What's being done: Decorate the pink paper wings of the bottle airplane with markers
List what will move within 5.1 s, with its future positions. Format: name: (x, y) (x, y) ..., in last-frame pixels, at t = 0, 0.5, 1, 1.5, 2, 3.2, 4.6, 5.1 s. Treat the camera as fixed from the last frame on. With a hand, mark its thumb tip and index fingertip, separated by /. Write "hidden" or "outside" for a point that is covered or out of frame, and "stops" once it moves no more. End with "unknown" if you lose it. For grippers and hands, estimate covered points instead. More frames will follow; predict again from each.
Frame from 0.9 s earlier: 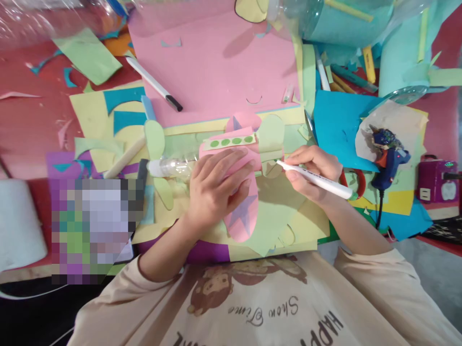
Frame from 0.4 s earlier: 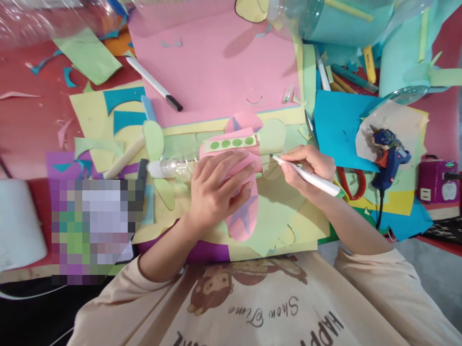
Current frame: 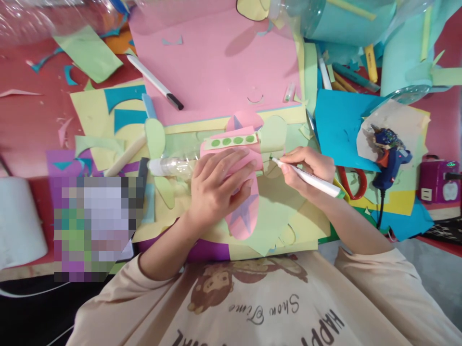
white marker with green end: (308, 178) (306, 180) (303, 184) (308, 188) (309, 176) (315, 178) (322, 180) (299, 180)
left hand: (242, 176)/(256, 168) (242, 176)/(254, 164) (241, 175)/(256, 162) (242, 176)/(257, 164) (243, 177)/(257, 168) (243, 174)/(256, 158) (243, 174)/(252, 157) (243, 177)/(252, 164)
right hand: (281, 166)/(282, 169) (279, 168)/(281, 172) (277, 172)/(279, 177) (281, 175)/(282, 182) (283, 164)/(284, 165) (289, 163)/(293, 172) (296, 164)/(296, 170) (274, 172)/(275, 171)

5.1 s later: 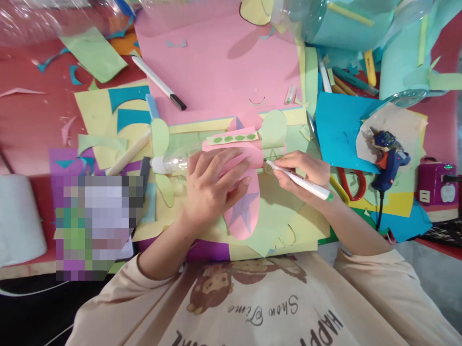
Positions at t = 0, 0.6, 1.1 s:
white marker with green end: (300, 181) (307, 183) (315, 182)
left hand: (244, 177)/(254, 165) (243, 174)/(253, 157) (242, 173)/(256, 155)
right hand: (275, 173)/(276, 171) (283, 166)/(283, 173) (292, 165)/(298, 179)

